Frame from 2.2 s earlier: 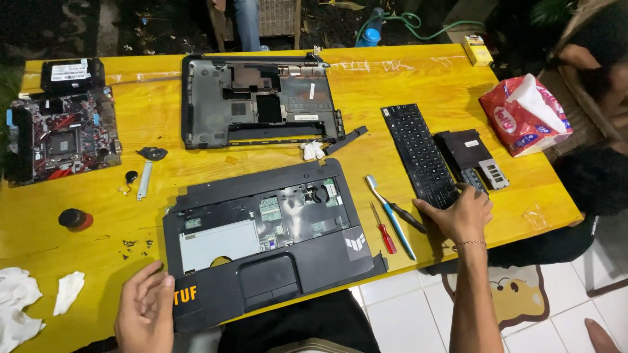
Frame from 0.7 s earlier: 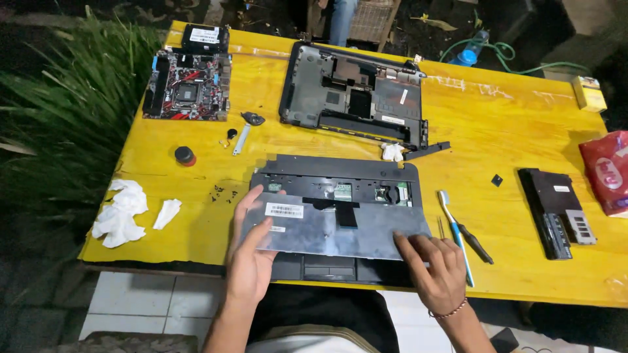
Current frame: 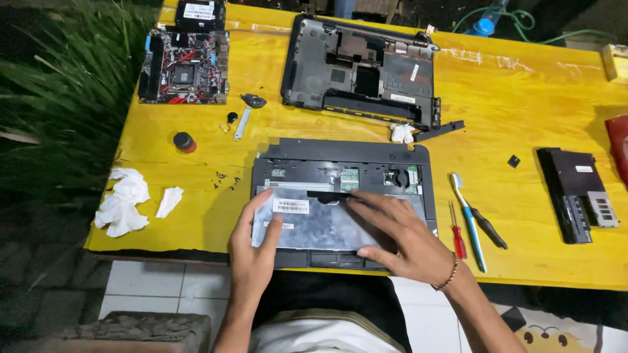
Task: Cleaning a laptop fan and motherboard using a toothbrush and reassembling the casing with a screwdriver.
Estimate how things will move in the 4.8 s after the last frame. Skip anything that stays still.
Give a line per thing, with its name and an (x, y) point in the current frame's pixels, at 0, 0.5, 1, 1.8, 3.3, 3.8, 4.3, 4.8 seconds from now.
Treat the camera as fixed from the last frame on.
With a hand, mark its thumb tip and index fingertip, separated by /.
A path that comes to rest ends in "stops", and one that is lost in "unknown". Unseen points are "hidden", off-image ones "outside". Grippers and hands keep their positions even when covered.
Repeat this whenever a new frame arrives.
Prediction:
left hand: (278, 216)/(272, 193) (293, 233)/(278, 207) (328, 195)/(330, 186) (341, 175)/(338, 179) (334, 164)/(343, 146) stops
right hand: (361, 252)/(349, 207) (353, 213)/(352, 181) (343, 216)/(345, 187) (343, 213)/(344, 189) (347, 212)/(344, 185) stops

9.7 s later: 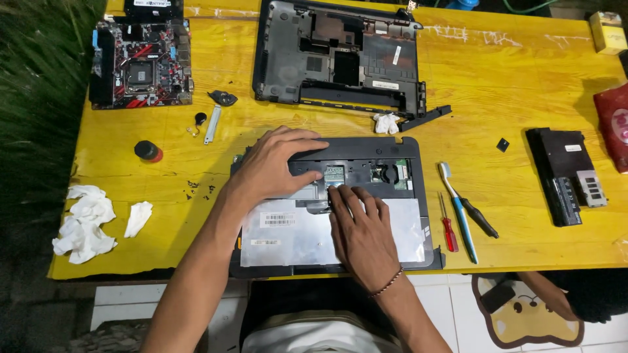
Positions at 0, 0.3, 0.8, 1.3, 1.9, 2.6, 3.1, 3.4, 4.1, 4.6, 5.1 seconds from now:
left hand: (320, 175)/(326, 147) (321, 175)/(327, 146) (320, 175)/(326, 146) (320, 176)/(326, 146) (326, 176)/(331, 138) stops

